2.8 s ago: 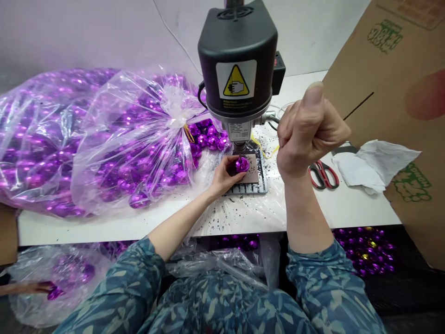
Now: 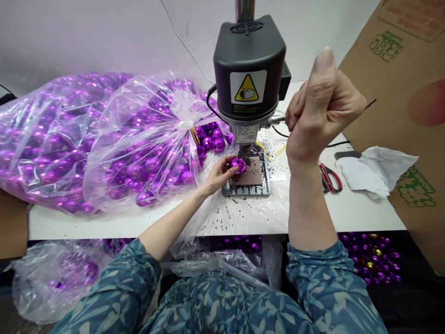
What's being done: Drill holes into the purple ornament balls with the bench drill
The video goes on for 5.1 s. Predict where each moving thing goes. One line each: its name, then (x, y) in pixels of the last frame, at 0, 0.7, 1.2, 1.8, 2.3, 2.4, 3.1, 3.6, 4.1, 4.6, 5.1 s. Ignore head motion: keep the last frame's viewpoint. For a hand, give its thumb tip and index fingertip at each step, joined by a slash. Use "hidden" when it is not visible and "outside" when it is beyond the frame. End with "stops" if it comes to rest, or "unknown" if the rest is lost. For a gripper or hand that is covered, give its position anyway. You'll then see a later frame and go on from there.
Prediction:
metal drill feed lever: (280, 119) (282, 120) (277, 122) (279, 128) (278, 119) (278, 118) (279, 117) (281, 119) (284, 120) (283, 120) (279, 125)
purple ornament ball: (238, 166) (245, 167) (246, 167) (246, 166) (243, 167) (239, 176) hidden hidden hidden hidden hidden
purple ornament ball: hidden hidden hidden hidden hidden hidden (217, 139) (231, 168) (240, 164) (246, 167) (246, 167)
left hand: (239, 168)/(238, 158) (249, 173)/(243, 160) (250, 174)/(243, 160) (250, 174)/(243, 161) (248, 173)/(239, 161) (246, 185)/(241, 173) (224, 147)/(222, 139) (233, 167)/(227, 161) (245, 171)/(236, 159) (251, 174)/(243, 160) (252, 174)/(243, 160)
right hand: (351, 53)/(300, 116) (324, 62)/(299, 118) (320, 100)/(292, 143) (306, 138)/(290, 163) (343, 40)/(299, 113) (350, 24)/(301, 103) (333, 45)/(298, 108) (347, 47)/(298, 113) (328, 60)/(296, 120) (327, 74)/(297, 129) (313, 123)/(291, 157)

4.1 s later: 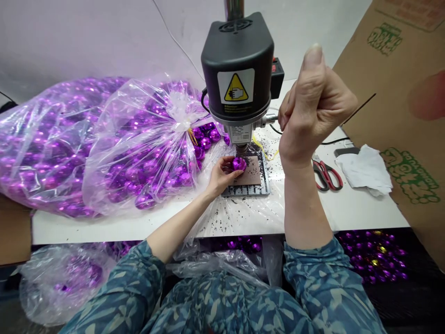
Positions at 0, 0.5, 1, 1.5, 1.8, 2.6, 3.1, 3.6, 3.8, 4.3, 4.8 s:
metal drill feed lever: (274, 118) (273, 118) (271, 123) (274, 127) (271, 124) (268, 116) (271, 115) (272, 118) stops
purple ornament ball: hidden hidden hidden hidden hidden hidden hidden (216, 145) (228, 166) (234, 164) (243, 166)
left hand: (243, 171)/(234, 159) (250, 174)/(241, 159) (250, 174)/(241, 160) (250, 174)/(241, 159) (250, 173)/(241, 160) (217, 167)/(221, 165) (215, 152)/(218, 147) (223, 151)/(216, 139) (228, 163)/(224, 158) (237, 167)/(228, 159) (248, 173)/(239, 159)
right hand: (312, 54)/(288, 118) (312, 69)/(290, 127) (305, 120)/(286, 155) (297, 140)/(284, 164) (302, 115)/(283, 152) (322, 32)/(291, 109) (312, 38)/(289, 112) (320, 45)/(290, 118) (316, 48)/(289, 118) (325, 48)/(290, 117) (325, 49)/(290, 118)

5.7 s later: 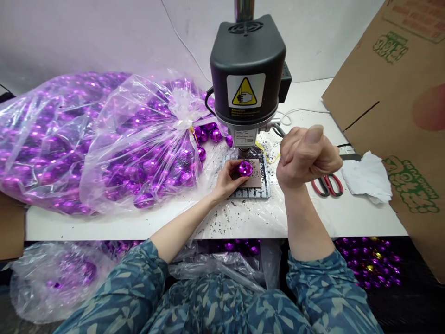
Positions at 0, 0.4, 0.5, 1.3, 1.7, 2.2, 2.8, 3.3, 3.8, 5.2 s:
metal drill feed lever: (278, 129) (278, 135) (280, 133) (276, 119) (277, 120) (282, 122) (287, 124) (286, 123) (280, 127) (281, 120)
purple ornament ball: hidden hidden hidden hidden hidden (236, 170) (242, 170) (245, 168) (245, 168) (238, 216)
left hand: (250, 177)/(241, 163) (250, 178)/(241, 163) (250, 178)/(241, 164) (226, 227)/(236, 219) (217, 153)/(216, 148) (235, 167)/(236, 162) (248, 175)/(240, 163) (251, 174)/(243, 162) (250, 174)/(242, 162) (244, 225)/(241, 210)
right hand: (314, 131)/(290, 163) (300, 151)/(288, 173) (305, 142)/(289, 169) (326, 29)/(295, 104) (332, 34)/(296, 108) (340, 43)/(298, 116) (348, 52)/(299, 118) (338, 55)/(297, 121) (322, 105)/(293, 150) (340, 20)/(299, 106)

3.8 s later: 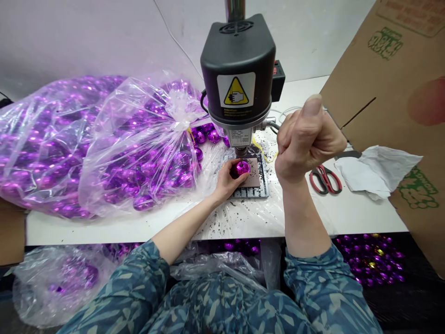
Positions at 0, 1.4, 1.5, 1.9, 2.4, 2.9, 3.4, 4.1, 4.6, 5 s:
purple ornament ball: (243, 168) (237, 216) (231, 250) hidden hidden hidden hidden hidden hidden hidden
purple ornament ball: hidden hidden hidden hidden (219, 162) (236, 165) (243, 169) (243, 169) (243, 169) (238, 202)
left hand: (248, 173)/(240, 161) (243, 224)/(239, 210) (238, 268)/(241, 246) (208, 158)/(211, 156) (216, 155)/(221, 157) (238, 168)/(231, 158) (248, 177)/(239, 163) (248, 177)/(239, 163) (248, 177)/(239, 163) (242, 216)/(240, 200)
right hand: (311, 102)/(287, 148) (322, 16)/(291, 104) (328, 30)/(292, 106) (334, 34)/(294, 114) (323, 47)/(290, 118) (342, 58)/(291, 118) (321, 64)/(290, 123) (308, 122)/(284, 157) (295, 146)/(283, 170) (309, 29)/(290, 105)

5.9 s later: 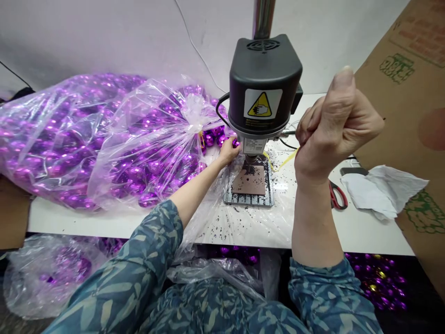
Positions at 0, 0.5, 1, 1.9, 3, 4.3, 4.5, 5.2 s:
metal drill feed lever: (290, 133) (290, 136) (294, 139) (295, 138) (289, 146) (292, 135) (295, 136) (296, 139)
purple ornament ball: (235, 143) (229, 170) (243, 177) (251, 177) (250, 177) hidden hidden hidden
purple ornament ball: hidden (225, 144) (225, 144) (225, 144) (225, 144) hidden hidden (248, 173)
left hand: (243, 145)/(240, 142) (228, 165)/(229, 161) (244, 181)/(241, 167) (254, 184)/(247, 168) (254, 184)/(245, 170) unknown
right hand: (353, 71)/(304, 129) (359, 75)/(309, 135) (365, 89)/(310, 138) (347, 91)/(305, 143) (311, 164)/(293, 183) (350, 77)/(306, 137) (352, 82)/(306, 138) (365, 92)/(309, 140)

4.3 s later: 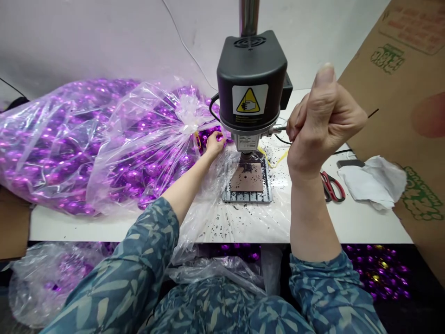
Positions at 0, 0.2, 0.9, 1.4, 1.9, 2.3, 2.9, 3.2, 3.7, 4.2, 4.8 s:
metal drill feed lever: (282, 128) (284, 129) (285, 132) (284, 132) (280, 134) (282, 139) (281, 129) (280, 129) (282, 131) (286, 131) (287, 132)
purple ornament ball: hidden hidden (244, 170) (249, 173) (248, 173) (247, 173) (243, 209) hidden hidden hidden hidden
purple ornament ball: hidden hidden hidden hidden hidden hidden hidden hidden (217, 161) (237, 171) (242, 173)
right hand: (331, 67)/(297, 130) (332, 71)/(297, 131) (344, 80)/(300, 133) (325, 95)/(296, 145) (319, 128)/(290, 162) (309, 149)/(291, 173) (328, 55)/(298, 120) (345, 67)/(295, 119) (332, 75)/(299, 131) (335, 81)/(300, 133) (352, 87)/(297, 129)

